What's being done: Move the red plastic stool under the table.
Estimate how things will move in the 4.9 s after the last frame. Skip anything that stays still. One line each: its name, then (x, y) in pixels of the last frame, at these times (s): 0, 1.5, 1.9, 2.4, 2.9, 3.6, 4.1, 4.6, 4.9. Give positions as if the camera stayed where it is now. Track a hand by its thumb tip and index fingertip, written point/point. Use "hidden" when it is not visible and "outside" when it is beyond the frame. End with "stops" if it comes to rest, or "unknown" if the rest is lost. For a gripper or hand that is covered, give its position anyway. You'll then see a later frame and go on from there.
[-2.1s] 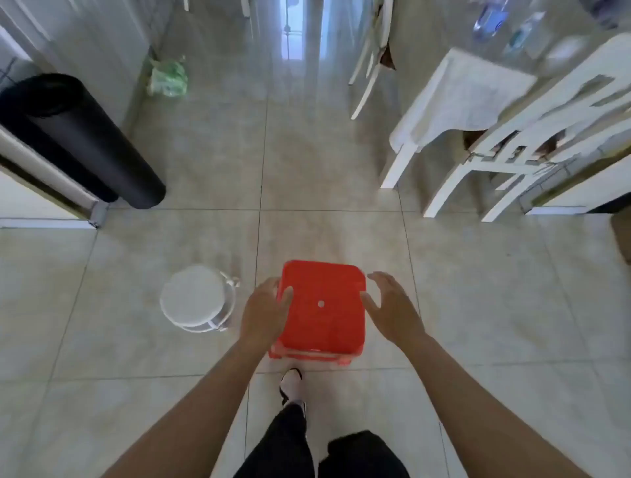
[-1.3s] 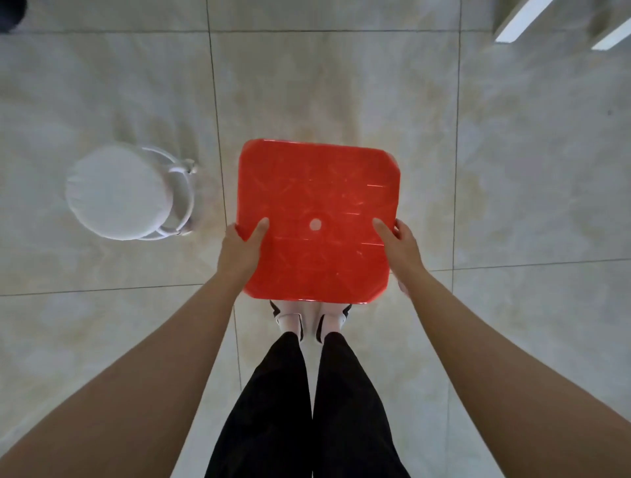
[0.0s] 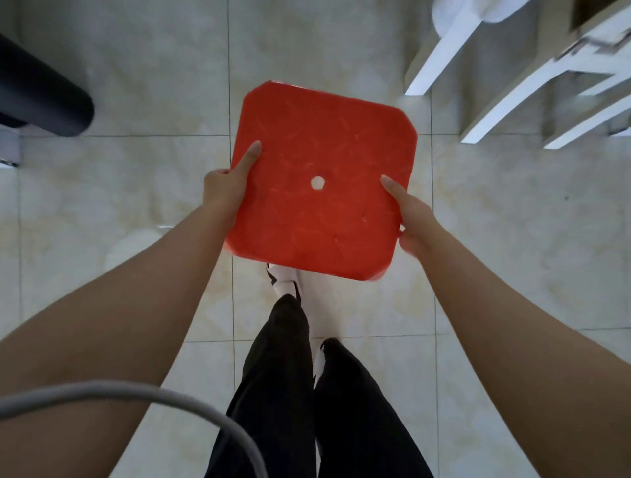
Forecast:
red plastic stool: (318, 182) outside outside outside outside outside outside outside outside
left hand: (262, 137)/(254, 173) outside outside outside outside outside outside outside outside
right hand: (378, 174)/(378, 187) outside outside outside outside outside outside outside outside

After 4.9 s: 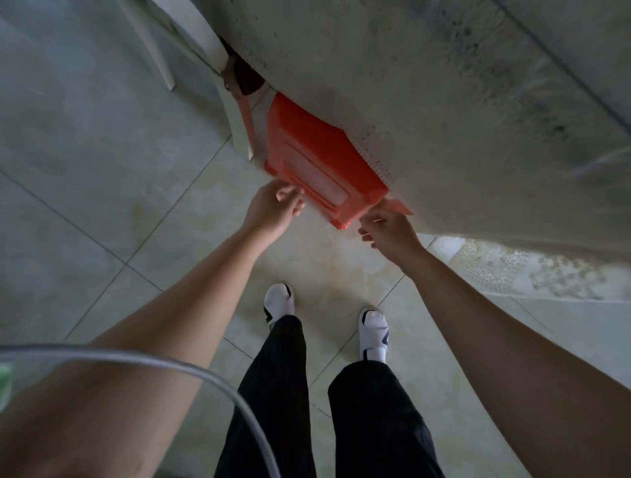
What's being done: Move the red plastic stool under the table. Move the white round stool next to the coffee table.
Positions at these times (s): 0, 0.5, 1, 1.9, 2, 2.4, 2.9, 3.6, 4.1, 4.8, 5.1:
left hand: (297, 190)/(301, 195) (305, 327)/(306, 323) outside outside outside outside outside outside outside outside outside
right hand: (361, 218)/(359, 223) (385, 312)/(376, 310) outside outside outside outside outside outside outside outside outside

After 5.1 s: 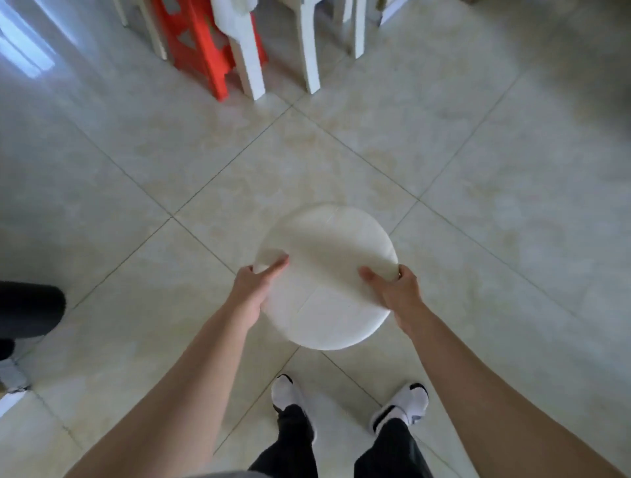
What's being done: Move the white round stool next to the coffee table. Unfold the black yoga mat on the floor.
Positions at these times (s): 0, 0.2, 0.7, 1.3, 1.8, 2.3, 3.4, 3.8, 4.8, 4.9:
white round stool: (326, 276) (424, 285) outside outside outside outside outside outside hidden hidden
left hand: (290, 262)/(283, 268) (402, 261)/(384, 269) outside outside outside outside outside outside outside outside
right hand: (357, 269)/(379, 267) (466, 287)/(480, 291) outside outside outside outside outside outside outside outside

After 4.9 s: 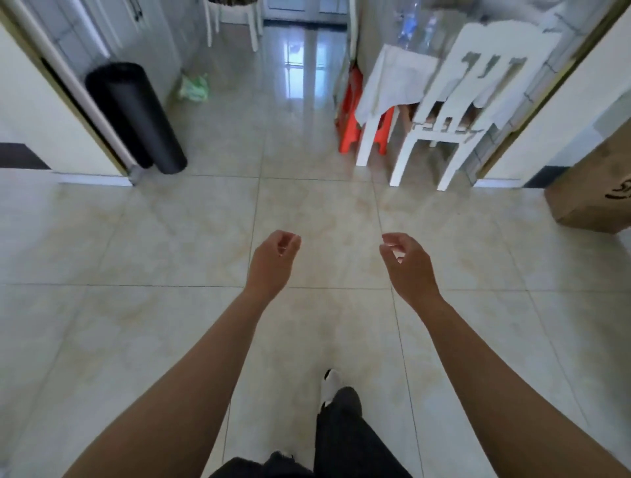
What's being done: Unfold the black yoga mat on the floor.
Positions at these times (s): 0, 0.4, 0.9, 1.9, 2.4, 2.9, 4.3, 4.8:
black yoga mat: (138, 118) (138, 118) (138, 118) (138, 118) (138, 118) (150, 115) (227, 147) (253, 207)
left hand: (297, 238)/(296, 243) (240, 183)/(242, 188) (170, 119)/(173, 124) (94, 26)/(90, 31) (92, 43)/(82, 44) (109, 80)/(95, 73) (183, 104)/(183, 102) (207, 165)/(210, 164)
right hand: (384, 245)/(384, 238) (308, 167)/(306, 164) (231, 106)/(230, 107) (132, 21)/(135, 22) (104, 36)/(109, 38) (119, 75)/(122, 71) (201, 125)/(202, 115) (229, 186)/(229, 177)

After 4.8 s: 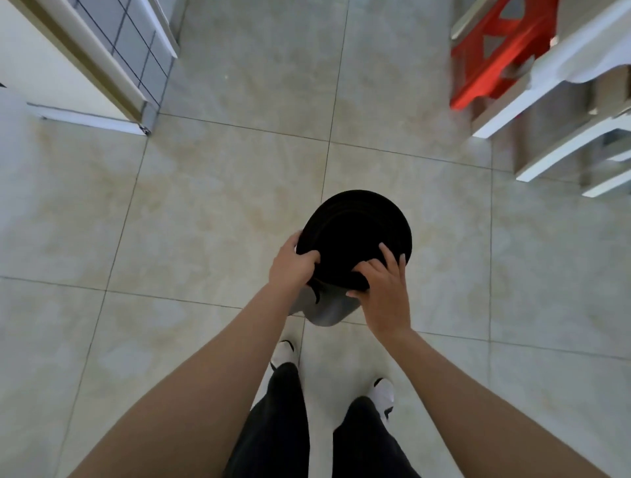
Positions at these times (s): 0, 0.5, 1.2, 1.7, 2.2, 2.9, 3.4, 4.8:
black yoga mat: (348, 253) (378, 303) (327, 320) (309, 298) (300, 287) (293, 280) (307, 283) (360, 291)
left hand: (319, 259)/(313, 231) (388, 344)/(377, 314) (309, 372)/(307, 345) (290, 354)/(267, 310) (273, 293)/(278, 279) (297, 312)/(300, 291) (309, 334)/(320, 318) (402, 343)/(408, 324)
right hand: (351, 292)/(353, 273) (414, 369)/(412, 349) (336, 406)/(338, 381) (287, 339)/(303, 317) (288, 291)/(299, 269) (311, 300)/(307, 289) (334, 322)/(338, 307) (431, 339)/(436, 322)

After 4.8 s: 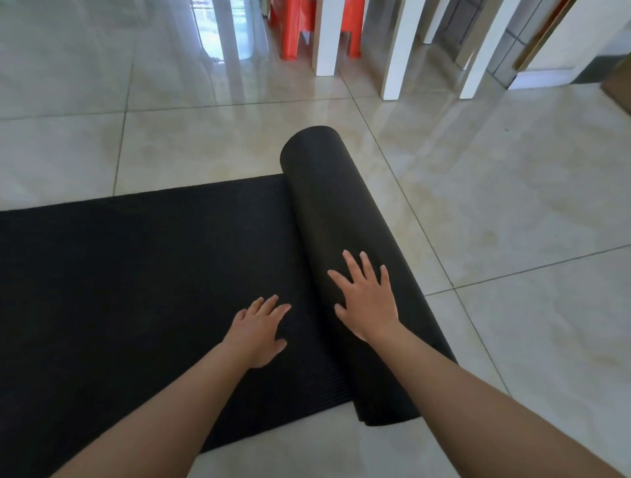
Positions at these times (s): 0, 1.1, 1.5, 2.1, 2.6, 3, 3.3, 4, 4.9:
black yoga mat: (232, 301) (286, 266) (312, 254) (373, 257) (430, 247) (436, 240) (445, 237) (450, 238) (436, 241)
left hand: (285, 339)/(289, 297) (295, 345)/(327, 302) (297, 343)/(327, 300) (368, 328)/(382, 294) (448, 328)/(447, 293) (457, 327)/(454, 291) (480, 324)/(475, 287) (486, 338)/(513, 307) (417, 342)/(449, 319)
right hand: (335, 301)/(331, 266) (391, 289)/(388, 269) (415, 294)/(397, 264) (488, 264)/(491, 246) (546, 261)/(549, 232) (525, 268)/(524, 245) (531, 294)/(527, 268) (577, 275)/(599, 224) (542, 268)/(533, 239)

